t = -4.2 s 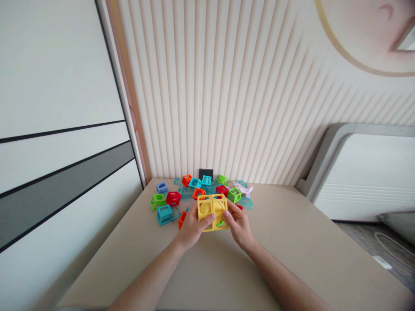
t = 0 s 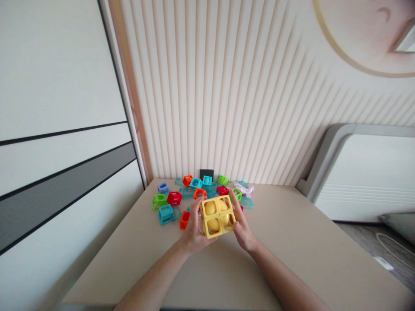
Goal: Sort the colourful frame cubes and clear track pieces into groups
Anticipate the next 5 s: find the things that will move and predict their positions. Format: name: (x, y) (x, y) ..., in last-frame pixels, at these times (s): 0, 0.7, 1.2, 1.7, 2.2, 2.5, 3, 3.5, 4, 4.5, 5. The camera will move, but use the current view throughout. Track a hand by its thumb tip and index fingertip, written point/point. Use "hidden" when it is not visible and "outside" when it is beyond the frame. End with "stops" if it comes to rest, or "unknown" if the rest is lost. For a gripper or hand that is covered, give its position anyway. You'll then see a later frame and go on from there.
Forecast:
yellow frame cube block: (218, 216) (221, 219) (222, 219) (221, 218) (216, 212) (222, 212) (220, 202) (220, 200) (263, 179) (268, 180) (268, 180)
left hand: (220, 233)/(202, 198) (219, 232)/(210, 203) (219, 230)/(209, 202) (219, 231)/(205, 201) (204, 222)/(216, 203) (205, 212)/(228, 217) (214, 213)/(218, 203) (215, 213)/(215, 200) (220, 220)/(220, 206) (226, 231)/(226, 215) (233, 248)/(236, 242)
right hand: (235, 223)/(231, 192) (225, 216)/(220, 197) (224, 216)/(219, 200) (233, 206)/(221, 195) (228, 226)/(228, 198) (228, 222)/(227, 200) (226, 210)/(228, 194) (216, 219)/(235, 191) (256, 184)/(275, 177) (260, 184)/(281, 179) (260, 188)/(278, 182)

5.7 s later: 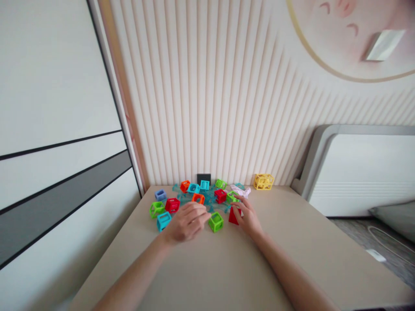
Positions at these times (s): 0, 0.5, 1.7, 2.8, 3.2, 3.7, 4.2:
red frame cube: (234, 216) (234, 215) (234, 212) (230, 213) (232, 211) (231, 210) (229, 208)
left hand: (202, 223)/(211, 219) (191, 220)/(195, 214) (173, 205)/(174, 201) (170, 208)/(173, 202) (170, 206)/(173, 199) (169, 205)/(170, 200) (169, 204)/(169, 199)
right hand: (235, 207)/(230, 205) (229, 216)/(225, 211) (233, 212)/(230, 204) (229, 215)/(226, 205) (229, 214)/(227, 203) (230, 214)/(224, 206) (227, 216)/(220, 214)

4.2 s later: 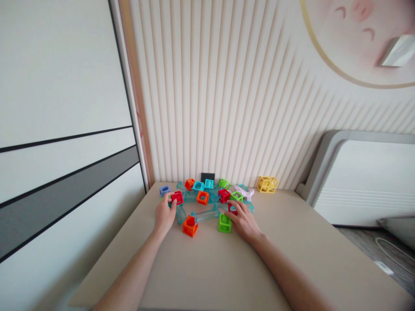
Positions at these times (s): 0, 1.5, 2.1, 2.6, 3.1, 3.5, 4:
red frame cube: (233, 207) (226, 208) (226, 211) (223, 217) (221, 220) (221, 221) (219, 223)
red frame cube: (177, 198) (205, 207) (206, 210) (209, 213) (206, 217) (206, 221) (204, 221)
left hand: (174, 200)/(174, 194) (198, 215)/(202, 213) (200, 217)/(205, 216) (202, 220)/(207, 219) (209, 228)/(208, 215) (211, 231)/(211, 216) (211, 230)/(211, 210)
right hand: (231, 216)/(223, 213) (225, 214)/(225, 202) (224, 218)/(229, 216) (222, 222)/(227, 223) (219, 228)/(224, 216) (219, 230)/(224, 215) (219, 229)/(222, 213)

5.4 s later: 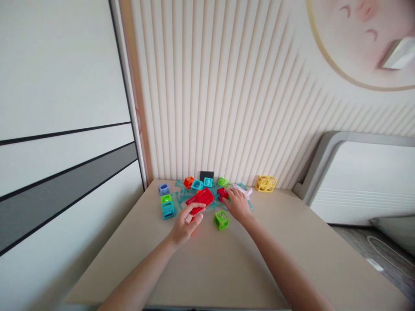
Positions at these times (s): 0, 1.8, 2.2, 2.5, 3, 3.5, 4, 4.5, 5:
red frame cube: (206, 198) (208, 201) (207, 201) (209, 203) stops
red frame cube: (222, 194) (226, 191) (231, 192) (224, 196) stops
left hand: (203, 214)/(204, 207) (205, 217)/(207, 218) (201, 214)/(204, 215) (200, 216)/(204, 214) (198, 220)/(207, 217) (207, 226)/(213, 222) (206, 223)/(214, 220) (204, 221)/(212, 211) (201, 219)/(210, 206)

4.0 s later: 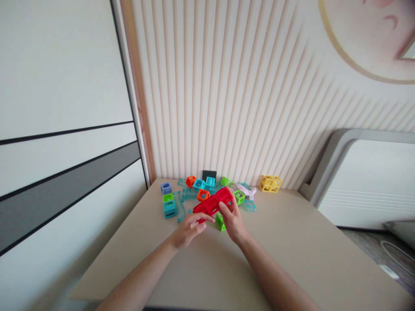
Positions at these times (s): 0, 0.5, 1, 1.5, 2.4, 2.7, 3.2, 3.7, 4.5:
red frame cube: (226, 197) (224, 195) (223, 196) (222, 193) (228, 202) (227, 202) (220, 191) (222, 192) (217, 189)
left hand: (207, 224)/(215, 220) (206, 222)/(214, 211) (202, 219)/(212, 206) (202, 217)/(210, 203) (206, 221)/(214, 210) (206, 221)/(213, 208) (204, 221)/(212, 209) (205, 221)/(213, 215) (206, 222)/(214, 218)
right hand: (221, 202)/(227, 186) (221, 201)/(224, 187) (221, 202)/(226, 186) (222, 200)/(226, 187) (220, 202)/(226, 188) (221, 202)/(229, 187) (218, 203)/(226, 188) (219, 203)/(229, 189) (218, 205)/(218, 192)

